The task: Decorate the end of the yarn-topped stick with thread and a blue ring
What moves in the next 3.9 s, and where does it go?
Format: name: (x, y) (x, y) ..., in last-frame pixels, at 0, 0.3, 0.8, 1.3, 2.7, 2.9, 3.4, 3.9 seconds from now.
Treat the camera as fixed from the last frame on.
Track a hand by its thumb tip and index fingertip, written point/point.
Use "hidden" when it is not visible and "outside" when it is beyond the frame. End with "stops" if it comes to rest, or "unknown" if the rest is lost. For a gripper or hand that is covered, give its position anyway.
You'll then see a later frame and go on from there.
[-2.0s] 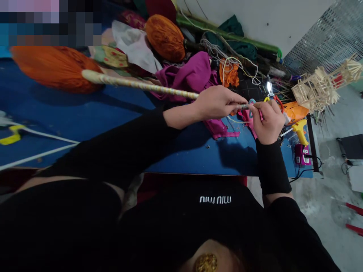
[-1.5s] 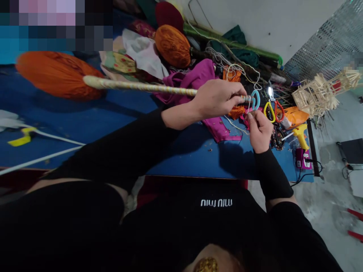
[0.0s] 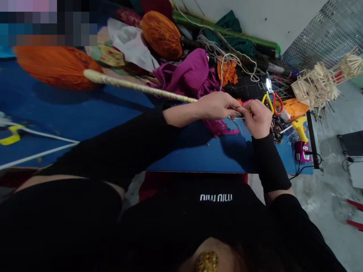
wrapped stick with orange top and blue ring: (140, 87) (138, 86) (130, 83) (131, 77) (143, 84) (140, 81) (132, 77) (133, 75)
cream thread: (237, 118) (238, 115) (239, 122) (237, 121) (221, 83) (223, 78) (235, 108) (235, 118)
right hand: (239, 106)/(245, 114) (242, 104)/(245, 114) (248, 106)/(242, 110) (245, 105)/(239, 113) (245, 102)/(248, 117) (247, 107)/(248, 114) (243, 110)/(240, 108) (240, 107)/(235, 115)

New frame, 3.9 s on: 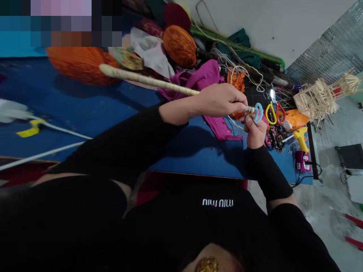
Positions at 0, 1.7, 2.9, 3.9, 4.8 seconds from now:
cream thread: (240, 125) (233, 97) (242, 121) (238, 100) (247, 95)
left hand: (244, 108)/(242, 115) (243, 126)/(237, 130) (244, 105)/(241, 110) (241, 126)/(234, 133) (246, 107)/(245, 109)
right hand: (246, 115)/(241, 122) (242, 116)/(248, 123) (251, 116)/(244, 121) (245, 112)/(247, 123) (253, 118)/(249, 121)

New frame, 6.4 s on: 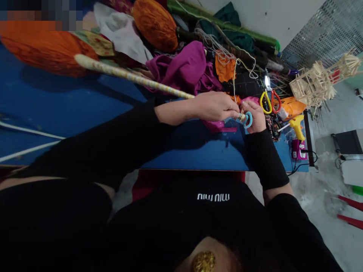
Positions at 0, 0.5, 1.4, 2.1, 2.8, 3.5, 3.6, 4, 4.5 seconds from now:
wrapped stick with orange top and blue ring: (133, 77) (131, 78) (122, 73) (118, 66) (131, 73) (135, 78) (136, 78) (135, 76) (125, 70)
cream thread: (234, 91) (249, 84) (243, 81) (243, 80) (242, 88) (242, 93) (241, 94) (244, 90) (247, 83)
left hand: (237, 116)/(234, 120) (239, 103)/(239, 104) (239, 93)/(238, 95) (235, 92)/(234, 93) (237, 107)/(237, 108) (237, 117)/(235, 120) (236, 118)/(234, 121) (236, 110)/(236, 111) (236, 95)/(235, 97)
right hand: (239, 98)/(244, 110) (246, 102)/(247, 108) (245, 105)/(240, 112) (242, 100)/(239, 111) (240, 102)/(242, 110) (242, 98)/(247, 113) (242, 98)/(246, 114) (247, 100)/(250, 114) (244, 107)/(241, 112)

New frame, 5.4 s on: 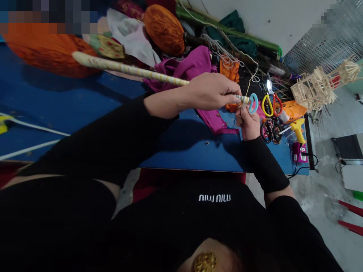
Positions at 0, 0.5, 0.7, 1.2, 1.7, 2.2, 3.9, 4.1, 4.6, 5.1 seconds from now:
wrapped stick with orange top and blue ring: (132, 70) (140, 79) (141, 79) (144, 81) (136, 76) (135, 75) (104, 46) (107, 50) (116, 57) (117, 51)
cream thread: (247, 90) (246, 95) (246, 95) (247, 94) (253, 90) (249, 91) (246, 84) (243, 90) (245, 61) (240, 82)
left hand: (238, 99)/(235, 104) (238, 116)/(238, 121) unknown

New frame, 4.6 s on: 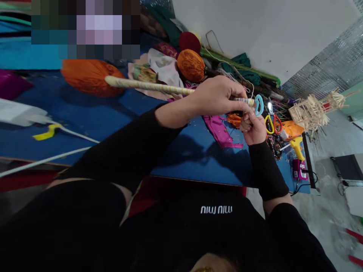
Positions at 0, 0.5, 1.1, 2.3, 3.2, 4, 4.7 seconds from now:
wrapped stick with orange top and blue ring: (160, 88) (161, 84) (164, 95) (159, 92) (161, 92) (166, 98) (165, 96)
cream thread: (252, 91) (248, 106) (251, 104) (253, 102) (252, 104) (252, 109) (254, 108)
left hand: (246, 106)/(245, 104) (238, 101)/(239, 102) (241, 122)/(241, 127) (244, 111)/(241, 113) (244, 111)/(238, 115) (241, 127)/(239, 133) (243, 123)/(240, 126)
right hand: (250, 109)/(246, 119) (247, 108)/(243, 119) (248, 104)/(251, 116) (252, 122)/(247, 122) (248, 115)/(241, 127) (246, 110)/(250, 124) (253, 117)/(255, 131)

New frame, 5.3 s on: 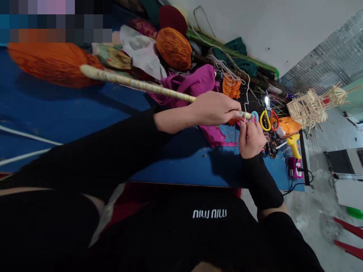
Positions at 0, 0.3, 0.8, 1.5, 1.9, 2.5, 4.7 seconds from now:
wrapped stick with orange top and blue ring: (138, 85) (138, 84) (138, 83) (137, 81) (122, 68) (154, 85) hidden
cream thread: (247, 103) (246, 103) (244, 99) (248, 97) (241, 104) (240, 99) (232, 95)
left hand: (240, 113)/(234, 117) (240, 112)/(235, 116) (238, 112)/(234, 117) (241, 110)/(234, 111) (242, 81)/(227, 87) (240, 131)/(228, 137) unknown
right hand: (242, 123)/(239, 129) (239, 124)/(240, 128) (240, 119)/(234, 128) (241, 120)/(237, 125) (249, 118)/(238, 115) (234, 117)/(235, 118) (244, 73)/(242, 78)

